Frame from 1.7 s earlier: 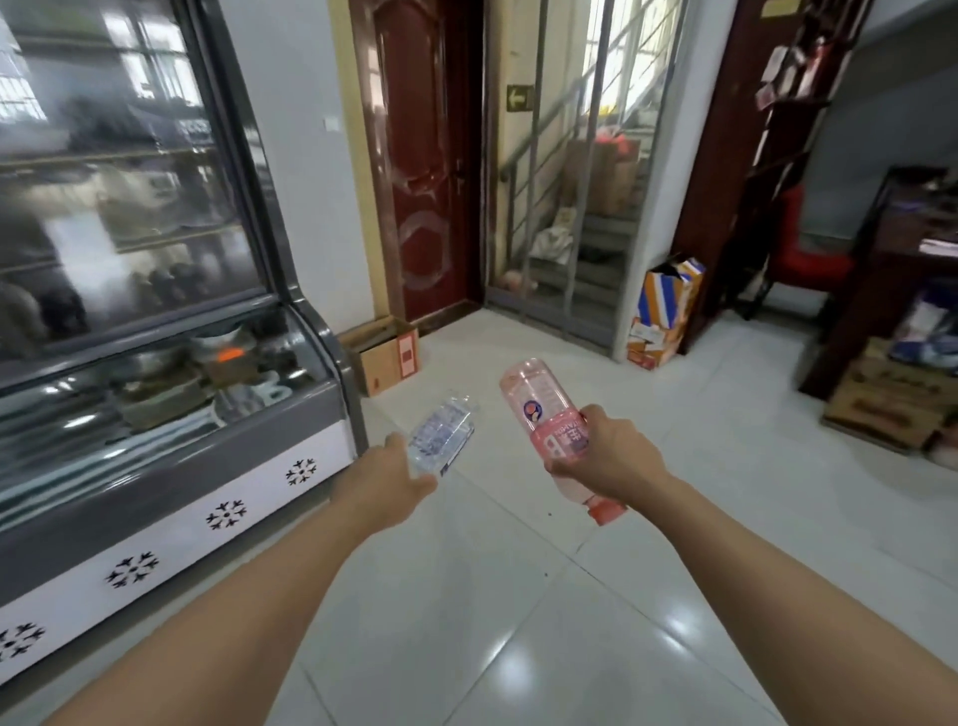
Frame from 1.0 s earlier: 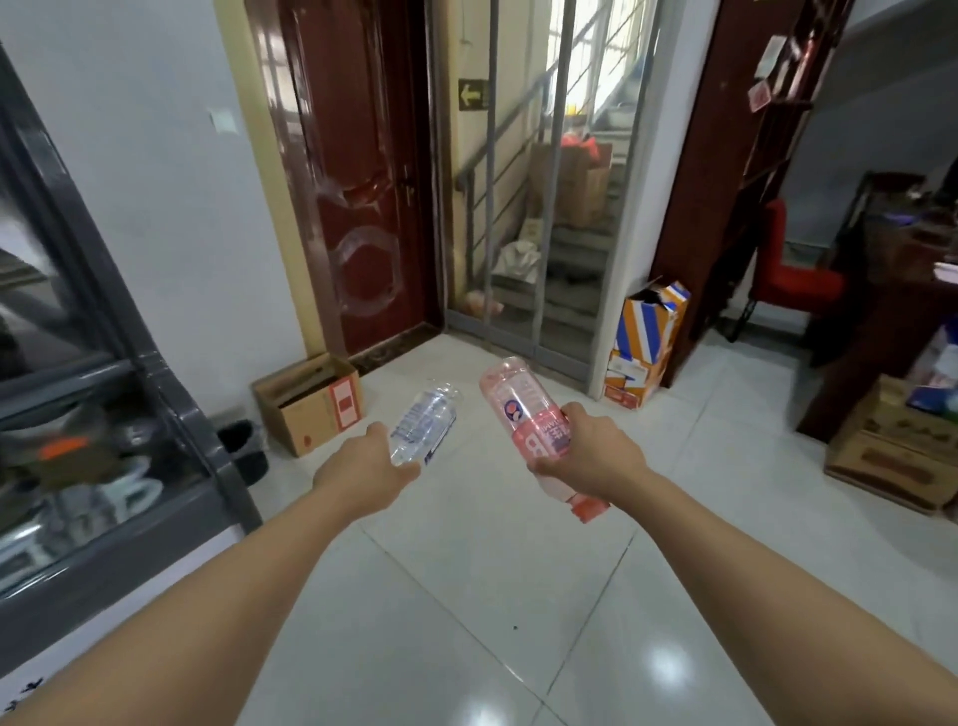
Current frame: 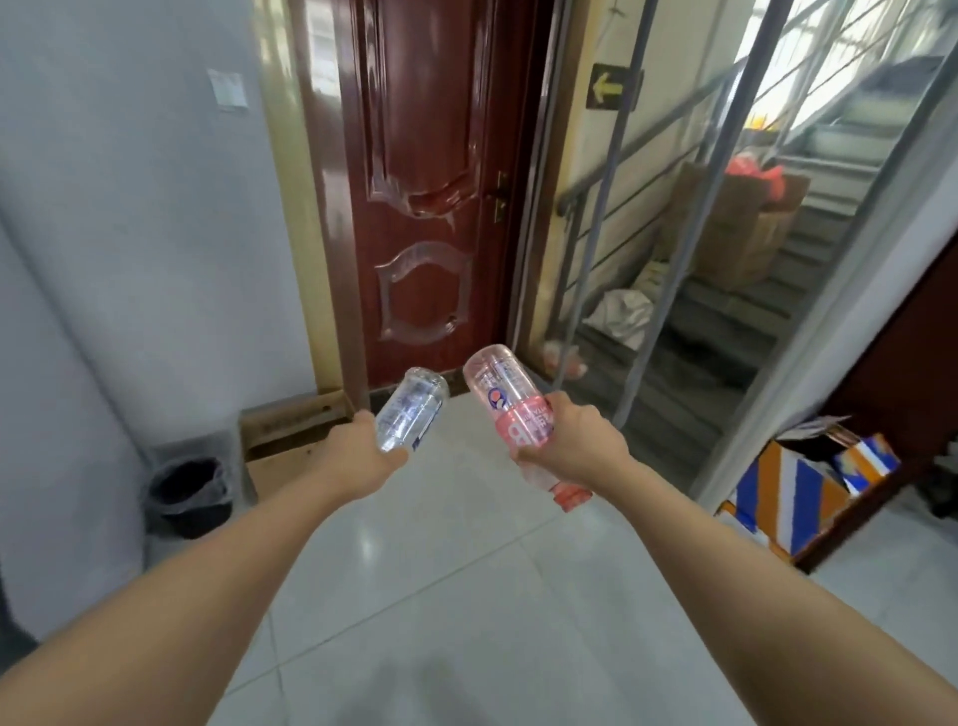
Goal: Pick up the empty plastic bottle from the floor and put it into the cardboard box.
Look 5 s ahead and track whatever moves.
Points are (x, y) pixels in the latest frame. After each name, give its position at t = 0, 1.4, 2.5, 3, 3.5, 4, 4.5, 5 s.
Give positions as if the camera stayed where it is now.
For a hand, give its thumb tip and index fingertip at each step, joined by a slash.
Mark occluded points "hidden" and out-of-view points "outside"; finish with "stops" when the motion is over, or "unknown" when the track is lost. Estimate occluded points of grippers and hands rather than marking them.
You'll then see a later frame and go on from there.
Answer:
clear bottle with pale label: (409, 413) (344, 275) (297, 346) (301, 407) (307, 452) stops
pink-label bottle: (521, 419) (388, 262) (309, 326) (309, 395) (319, 444) (327, 441) (348, 442) (348, 442)
left hand: (409, 448)/(376, 434) (356, 284)/(336, 292) (311, 339)/(304, 358) (312, 397)/(310, 416) (316, 445)/(315, 460) (317, 436)/(308, 451) (300, 393)/(287, 401) (303, 336)/(289, 347)
right hand: (509, 449)/(539, 402) (394, 265)/(393, 254) (317, 318)/(307, 316) (314, 387)/(304, 386) (326, 436)/(316, 433) (331, 430)/(319, 430) (316, 383)/(295, 386) (310, 323)/(285, 329)

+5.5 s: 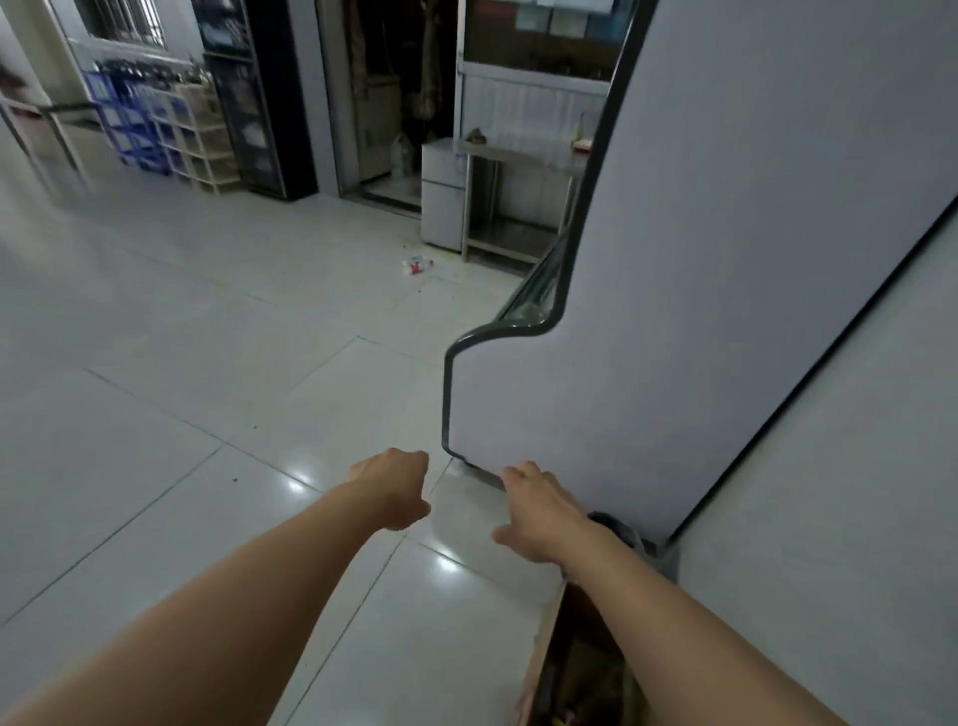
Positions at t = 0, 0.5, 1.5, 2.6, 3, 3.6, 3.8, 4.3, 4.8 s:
left hand: (428, 496)/(419, 466) (241, 349)/(242, 323) (225, 182)/(225, 172) (266, 115)/(268, 112) (299, 112)/(303, 109) (359, 121)/(363, 120) (374, 128)/(377, 128) (399, 158)/(402, 160) (407, 214)/(408, 215)
right hand: (492, 524)/(504, 474) (310, 372)/(344, 328) (268, 182)/(288, 164) (301, 125)/(315, 118) (325, 121)/(340, 114) (374, 129)/(389, 125) (387, 133)/(402, 130) (408, 163)/(419, 166) (410, 219)/(419, 222)

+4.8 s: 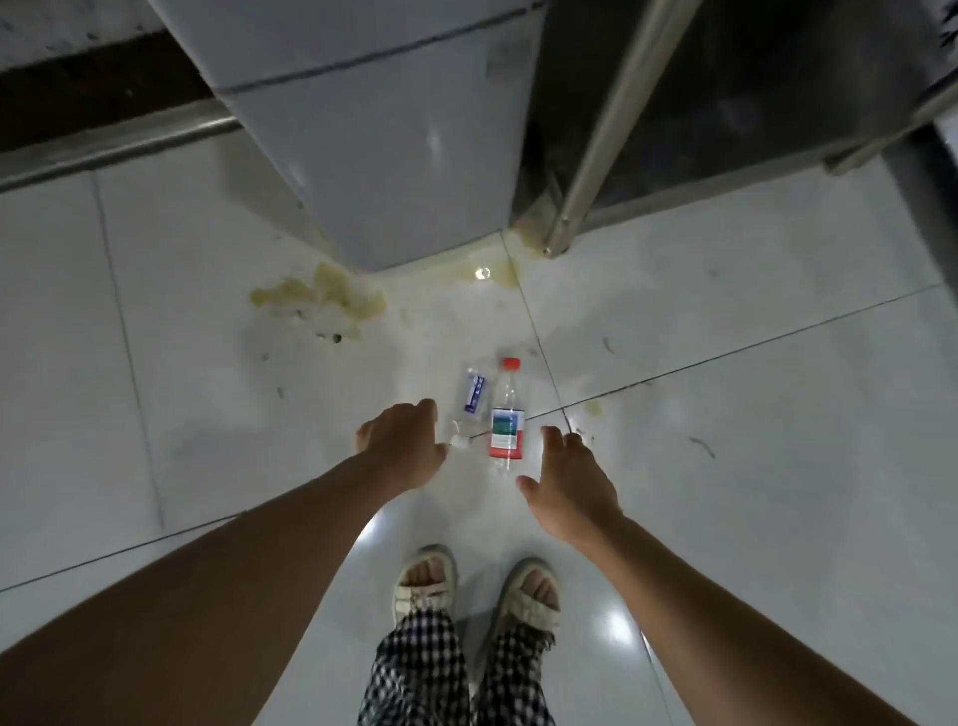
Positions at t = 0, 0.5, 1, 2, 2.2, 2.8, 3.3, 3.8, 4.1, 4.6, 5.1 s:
clear bottle with blue-stripe label: (472, 401) (475, 396) (473, 391) outside hidden hidden hidden hidden hidden hidden hidden
red-capped bottle with green label: (507, 421) (506, 418) (520, 417) outside hidden hidden hidden hidden hidden hidden hidden
left hand: (449, 435)/(430, 413) (481, 409)/(461, 392) (482, 411)/(456, 391) outside unknown
right hand: (518, 469)/(544, 427) (493, 435)/(530, 409) (507, 434)/(536, 421) outside unknown

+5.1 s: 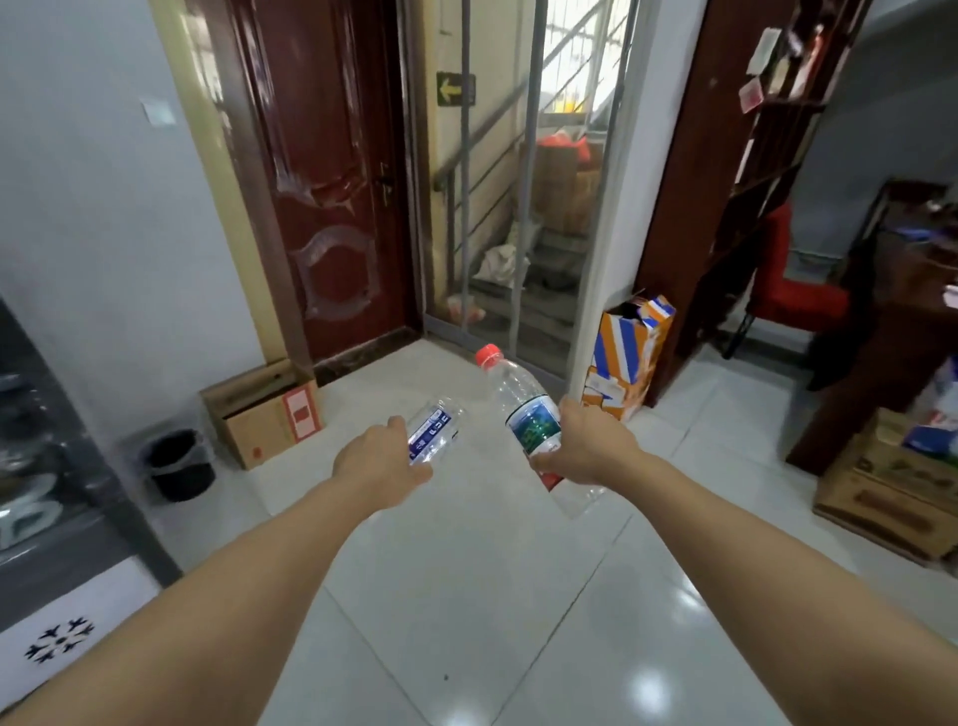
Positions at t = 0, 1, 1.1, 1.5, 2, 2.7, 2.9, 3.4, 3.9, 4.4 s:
clear bottle with blue-stripe label: (427, 436) (454, 260) (449, 254) (415, 246) (357, 230) (293, 247) (271, 260) (250, 294) (254, 339) (267, 405)
red-capped bottle with green label: (534, 424) (507, 250) (497, 242) (451, 231) (387, 217) (302, 228) (280, 238) (252, 276) (252, 326) (271, 390)
left hand: (429, 461)/(403, 434) (457, 269)/(438, 262) (454, 263)/(435, 258) (422, 252)/(405, 249) (364, 234)/(348, 233) (302, 246)/(291, 254) (282, 258)/(268, 267) (258, 290)/(252, 300) (260, 333)/(259, 344) (270, 399)/(272, 410)
right hand: (523, 453)/(549, 415) (507, 261)/(514, 245) (499, 253)/(505, 238) (457, 240)/(457, 229) (394, 224)/(391, 215) (312, 230)/(299, 227) (291, 241)/(279, 238) (263, 277)/(251, 276) (261, 324)/(249, 325) (279, 389)/(268, 390)

